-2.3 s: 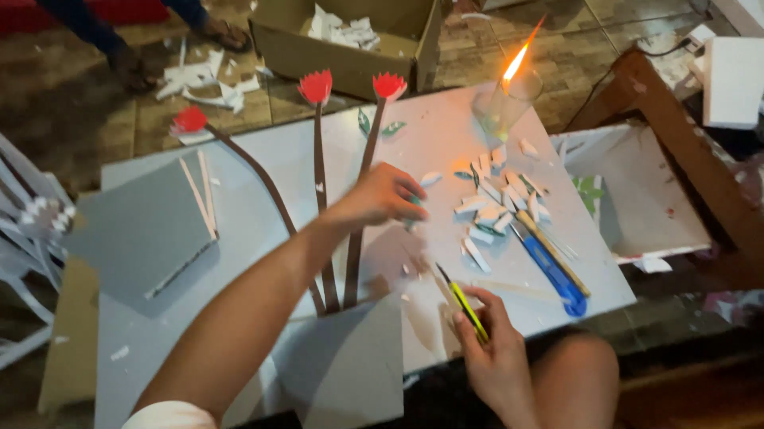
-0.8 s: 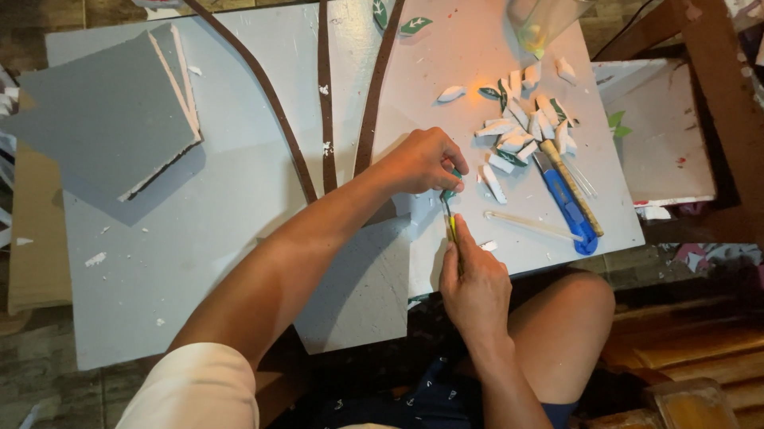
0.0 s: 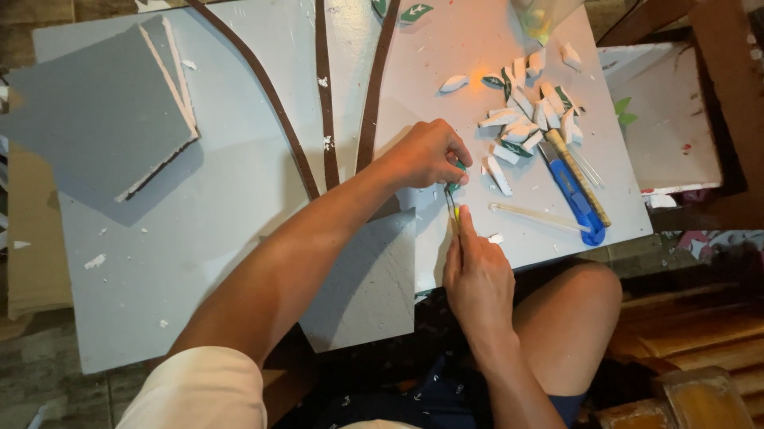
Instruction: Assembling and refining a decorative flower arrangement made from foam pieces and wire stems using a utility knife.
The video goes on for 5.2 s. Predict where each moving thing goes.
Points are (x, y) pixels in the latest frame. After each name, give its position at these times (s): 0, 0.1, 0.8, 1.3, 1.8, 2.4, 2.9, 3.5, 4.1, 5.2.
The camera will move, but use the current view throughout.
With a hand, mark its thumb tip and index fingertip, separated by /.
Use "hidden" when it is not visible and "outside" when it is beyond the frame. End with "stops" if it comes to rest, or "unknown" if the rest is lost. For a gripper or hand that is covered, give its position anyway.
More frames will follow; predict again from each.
yellow utility knife: (456, 217) (456, 216) (458, 224) (461, 237) (447, 230) (447, 232) (446, 232) (443, 232) (443, 233) (456, 225)
green foam leaf: (455, 178) (455, 177) (456, 178) (471, 151) outside (355, 8) (349, 13) stops
left hand: (460, 178)/(466, 160) (460, 177)/(466, 159) (459, 179)/(467, 161) (469, 166)/(473, 149) (351, 26)/(362, 11) (348, 32)/(358, 20) (340, 29)/outside (341, 48)/(338, 22) (339, 46)/(337, 23) (228, 211)/(219, 194)
right hand: (456, 239)/(462, 207) (456, 237)/(462, 205) (457, 245)/(463, 214) (464, 268)/(465, 231) (449, 255)/(451, 224) (450, 254)/(452, 225) (447, 256)/(451, 228) (444, 256)/(447, 229) (445, 256)/(449, 227) (543, 176)/(544, 157)

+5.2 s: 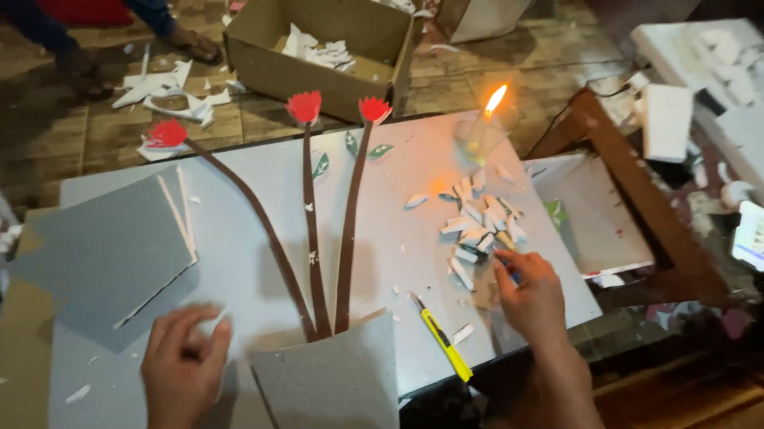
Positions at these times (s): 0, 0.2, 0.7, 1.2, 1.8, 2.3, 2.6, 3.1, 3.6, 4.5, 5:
green foam leaf: hidden (496, 254) (490, 267) (379, 300) (294, 171) (300, 173) stops
left hand: (226, 331)/(218, 316) (213, 346)/(202, 339) (219, 337)/(211, 320) (377, 301)/(380, 280) (281, 168)/(284, 162) (291, 171)/(289, 162) (287, 167)/(285, 155) (289, 181)/(297, 156) (292, 178)/(300, 158) (293, 179)/(296, 154) (297, 182)/(300, 159)
right hand: (496, 271)/(494, 255) (484, 263)/(493, 255) (499, 286)/(499, 285) (392, 322)/(396, 318) (451, 325)/(448, 317) unknown

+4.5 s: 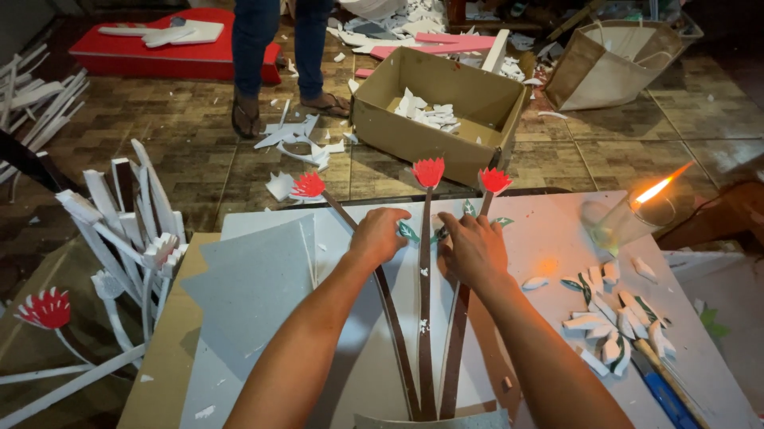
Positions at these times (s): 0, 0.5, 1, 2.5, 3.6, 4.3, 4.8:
yellow utility knife: outside outside outside (529, 395) (516, 389) (511, 380) (509, 374)
green foam leaf: (407, 231) (409, 234) (409, 236) (511, 355) (505, 354) stops
left hand: (402, 243)/(407, 219) (404, 245)/(409, 223) (403, 249)/(410, 228) (495, 354)/(506, 358) (489, 349)/(500, 355) stops
right hand: (448, 248)/(445, 216) (495, 279)/(496, 248) outside/(566, 424) outside/(543, 390) (529, 421)/(531, 381) (526, 416)/(528, 379) (526, 407)/(525, 374)

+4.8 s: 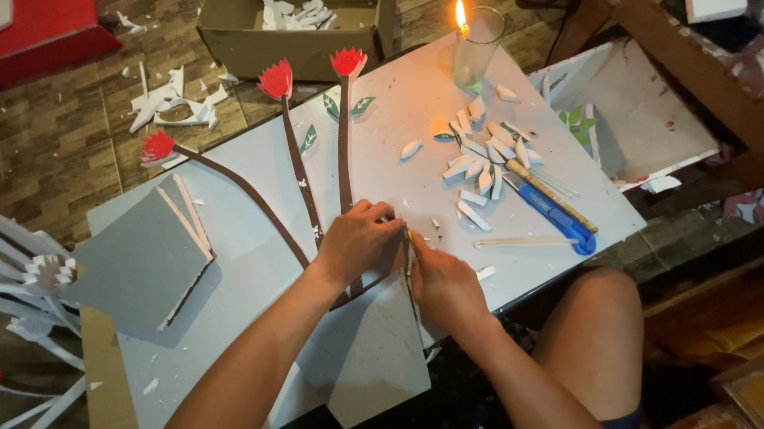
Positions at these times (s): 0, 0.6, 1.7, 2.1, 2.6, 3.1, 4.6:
yellow utility knife: (409, 240) (439, 256) (459, 252) (458, 252) (460, 252) (459, 251) (450, 254)
green foam leaf: (400, 224) (399, 219) (284, 151) (283, 149) (283, 150) (280, 149) (303, 146)
left hand: (383, 225)/(395, 227) (383, 220)/(393, 216) (271, 160)/(281, 152) (276, 160)/(284, 143) (273, 161)/(282, 134) (276, 162)/(277, 132) (307, 153)/(308, 146)
right hand: (419, 259)/(418, 233) (444, 283)/(444, 249) (459, 268)/(462, 246) (458, 266)/(462, 247) (459, 266)/(464, 246) (456, 268)/(462, 246) (447, 269)/(450, 251)

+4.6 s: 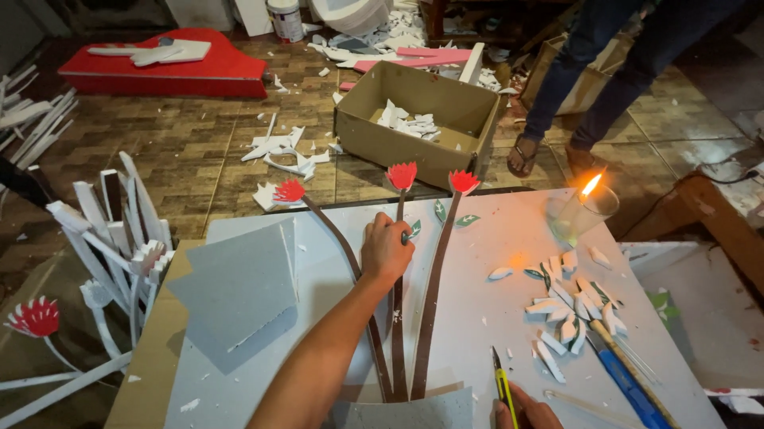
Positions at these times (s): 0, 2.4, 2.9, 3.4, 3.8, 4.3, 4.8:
green foam leaf: (405, 237) (385, 228) stops
left hand: (405, 244)/(407, 239) (310, 382)/(313, 377) (432, 216)/(445, 204) (437, 216)/(444, 210) (440, 217)/(444, 208) (442, 220)/(442, 210) (361, 241)/(360, 212)
right hand: (500, 403)/(504, 383) (472, 233)/(472, 213) (469, 234)/(471, 212) (469, 233)/(469, 212) (468, 234)/(471, 214) (467, 235)/(471, 213) (494, 296)/(495, 263)

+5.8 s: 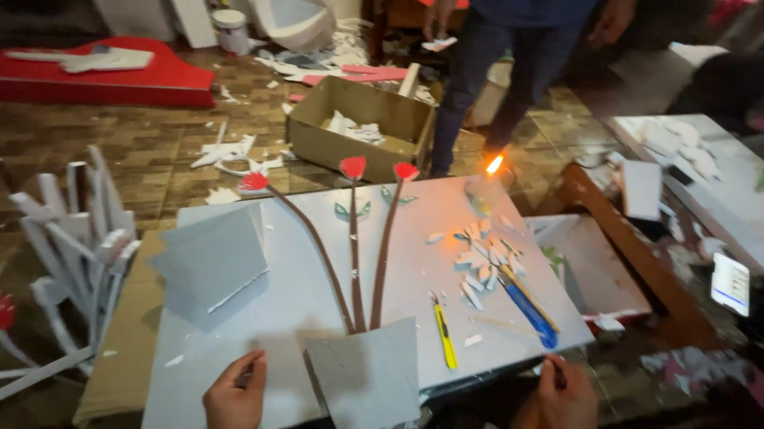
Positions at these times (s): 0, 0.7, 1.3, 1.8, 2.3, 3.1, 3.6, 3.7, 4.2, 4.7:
green and white foam leaf: hidden hidden (503, 247) (509, 234) (432, 264) (412, 279) (412, 279) (412, 279) hidden hidden
green and white foam leaf: (461, 236) (461, 236) (461, 236) (461, 236) (461, 236) (473, 233) (442, 256) (427, 270) (408, 282) (412, 290)
right hand: (547, 368)/(551, 362) (525, 250)/(522, 240) (507, 255)/(510, 253) (511, 246)/(507, 239) (447, 266)/(445, 257) (483, 236)/(481, 236) (450, 256)/(440, 249) (434, 264)/(425, 260) (418, 285)/(411, 284) (428, 279)/(407, 269)

